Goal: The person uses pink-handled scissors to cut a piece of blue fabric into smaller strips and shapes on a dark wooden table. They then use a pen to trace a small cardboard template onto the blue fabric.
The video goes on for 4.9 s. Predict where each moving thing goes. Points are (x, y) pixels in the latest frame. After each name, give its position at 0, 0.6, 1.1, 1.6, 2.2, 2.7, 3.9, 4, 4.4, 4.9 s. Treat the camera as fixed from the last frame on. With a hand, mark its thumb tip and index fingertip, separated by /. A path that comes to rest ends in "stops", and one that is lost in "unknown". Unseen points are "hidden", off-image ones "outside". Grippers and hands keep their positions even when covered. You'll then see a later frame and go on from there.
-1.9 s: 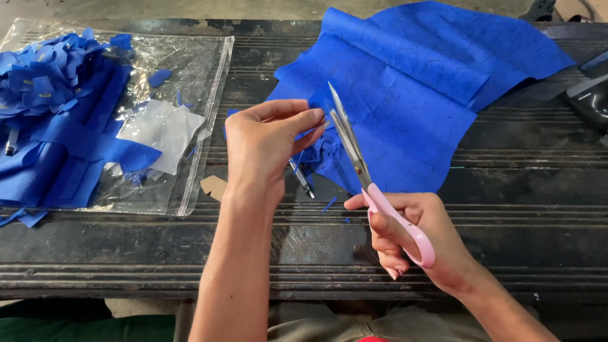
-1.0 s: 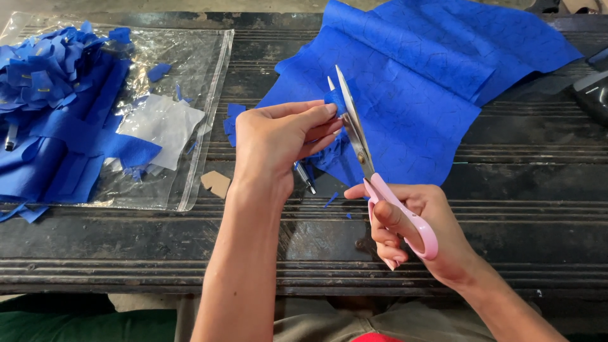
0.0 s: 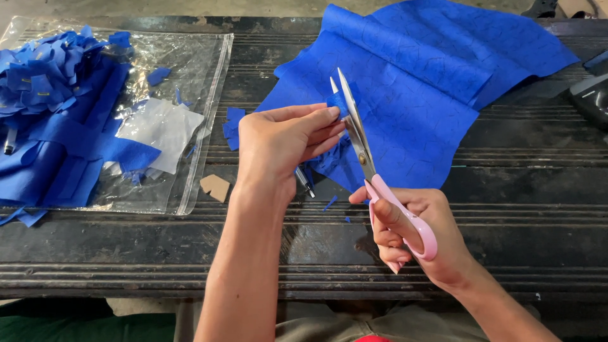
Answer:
pink-handled scissors: (369, 170) (366, 171) (366, 175) (367, 174) (366, 174) (366, 174) (403, 78) (402, 79) (386, 110) (361, 162)
small blue fabric piece: (337, 105) (334, 106) (330, 107) (333, 110) (333, 111) (330, 110) (345, 110) (332, 101) (323, 101) (316, 103)
left hand: (337, 111)/(332, 108) (336, 114)/(330, 111) (328, 109)/(325, 103) (334, 110)/(329, 107) (334, 112)/(329, 109) (332, 111)/(328, 109) (344, 105)/(338, 104) (337, 100)/(328, 100) (330, 100)/(323, 101) (323, 106)/(317, 92)
right hand: (370, 199)/(351, 204) (366, 203)/(350, 204) (373, 211)/(344, 206) (374, 210)/(346, 206) (377, 210)/(353, 209) (374, 212)/(350, 208) (356, 111)/(364, 102) (356, 116)/(365, 97) (354, 152)/(357, 133) (356, 184)/(332, 189)

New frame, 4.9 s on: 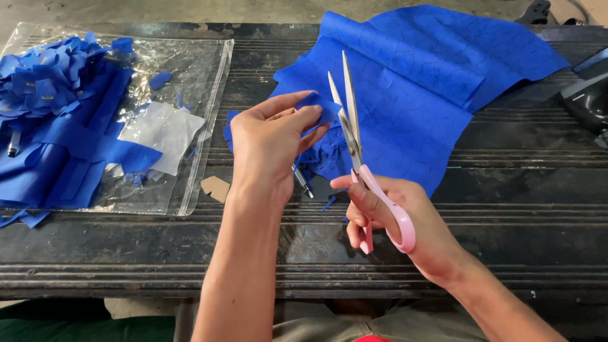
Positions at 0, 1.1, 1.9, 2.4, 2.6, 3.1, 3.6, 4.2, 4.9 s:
pink-handled scissors: (358, 161) (356, 157) (361, 155) (361, 156) (362, 157) (368, 157) (364, 165) (370, 161) (373, 154)
small blue fabric piece: (314, 105) (324, 97) (331, 100) (332, 99) (331, 98) (316, 104) (297, 107) (237, 117) (237, 122)
left hand: (321, 108)/(315, 95) (330, 100)/(317, 103) (337, 103)/(325, 107) (338, 103)/(323, 107) (338, 102)/(321, 106) (326, 106)/(307, 110) (302, 109)/(293, 108) (232, 123)/(223, 118) (321, 137)/(308, 119)
right hand: (353, 182)/(330, 189) (354, 176)/(330, 187) (365, 172)/(336, 187) (361, 176)/(339, 192) (358, 180)/(339, 193) (352, 181)/(345, 190) (354, 189)/(342, 195) (355, 186)/(351, 199) (350, 184)/(354, 188)

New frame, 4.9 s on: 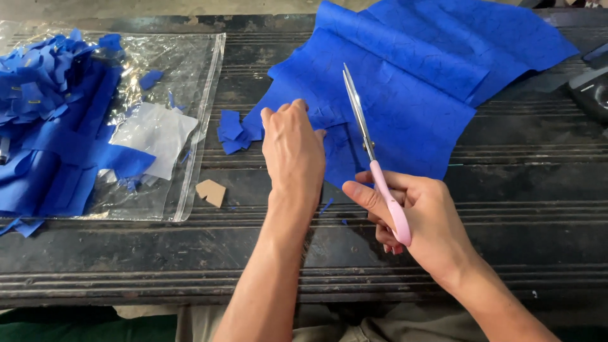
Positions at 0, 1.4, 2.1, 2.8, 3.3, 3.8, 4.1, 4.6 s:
pink-handled scissors: (372, 157) (369, 140) (362, 168) (397, 113) (373, 97) (360, 180) stops
rectangular blue fabric piece: hidden (332, 133) (319, 113) (331, 141) (334, 142) (312, 113) (316, 114) (321, 113)
left hand: (319, 135)/(305, 118) (332, 135)/(323, 140) (322, 119)/(316, 122) (340, 150)/(319, 134) (331, 152)/(322, 140) (318, 122)/(298, 124) (324, 123)/(304, 124) (328, 124)/(310, 124)
right hand: (348, 189)/(353, 192) (344, 179)/(382, 200) (338, 197)/(363, 224) (365, 147)/(373, 132) (343, 141)/(356, 119) (356, 204)/(336, 214) (354, 215)/(330, 217) (359, 209)/(333, 214)

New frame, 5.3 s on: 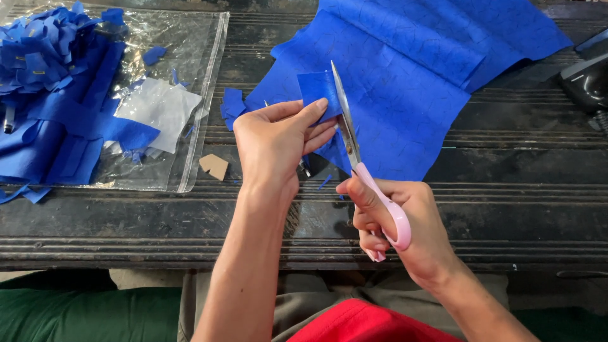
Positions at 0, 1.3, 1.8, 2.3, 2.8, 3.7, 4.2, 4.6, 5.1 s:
pink-handled scissors: (355, 160) (355, 165) (350, 162) (347, 151) (349, 148) (354, 156) stops
rectangular blue fabric piece: (319, 93) (313, 99) (305, 101) (306, 100) (309, 89) (318, 91) stops
left hand: (326, 102)/(309, 104) (319, 110)/(301, 109) (306, 109)/(300, 125) (323, 110)/(311, 120) (320, 100)/(321, 110) (334, 100)/(327, 115) (339, 103)/(310, 104) stops
right hand: (349, 182)/(338, 201) (341, 190)/(355, 217) (340, 184)/(325, 196) (334, 172)/(325, 188) (335, 170)/(329, 188) (348, 170)/(326, 187) (348, 176)/(327, 185) (349, 179)/(328, 186) (351, 179)/(334, 193)

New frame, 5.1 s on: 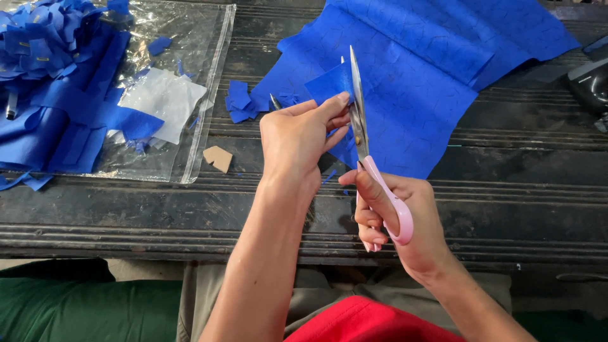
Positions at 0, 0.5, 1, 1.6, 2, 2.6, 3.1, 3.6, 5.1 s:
pink-handled scissors: (363, 152) (362, 154) (357, 158) (358, 160) (353, 164) (355, 162) (359, 158) stops
rectangular blue fabric piece: (331, 85) (327, 88) (319, 89) (308, 87) (307, 80) (322, 81) (333, 82) stops
left hand: (349, 95)/(321, 100) (346, 97)/(326, 110) (337, 97)/(329, 108) (317, 100)/(304, 102) (305, 95)/(306, 109) (324, 94)/(317, 95) (336, 99)/(329, 99) (336, 97)/(329, 99) (339, 99)/(332, 102)
right hand: (359, 173)/(339, 187) (351, 179)/(340, 191) (343, 185)/(357, 212) (350, 185)/(336, 193) (348, 195)/(332, 197) (351, 187)/(331, 191) (358, 181)/(335, 189) (368, 182)/(359, 223) (357, 183)/(343, 193)

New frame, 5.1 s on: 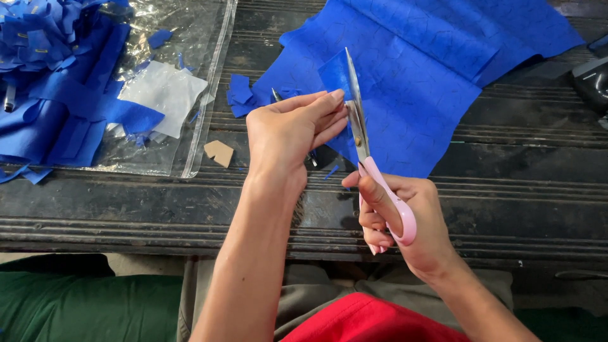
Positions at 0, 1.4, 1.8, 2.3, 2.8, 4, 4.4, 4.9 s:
pink-handled scissors: (364, 153) (357, 159) (358, 160) (360, 160) (360, 161) (355, 163) (366, 157) (360, 160)
rectangular blue fabric piece: (335, 76) (323, 84) (327, 96) (330, 97) (329, 99) (325, 101) (314, 104) (304, 101)
left hand: (342, 93)/(335, 97) (317, 80)/(315, 82) (324, 85)/(322, 85) (329, 87)/(324, 87) (328, 88)/(324, 88) (325, 90)/(318, 92) (312, 96)/(314, 93) (302, 105)/(299, 87)
right hand: (359, 179)/(345, 189) (352, 193)/(337, 190) (356, 192)/(339, 191) (356, 191)/(339, 190) (356, 193)/(336, 191) (349, 193)/(341, 199) (352, 184)/(345, 190) (351, 193)/(340, 192)

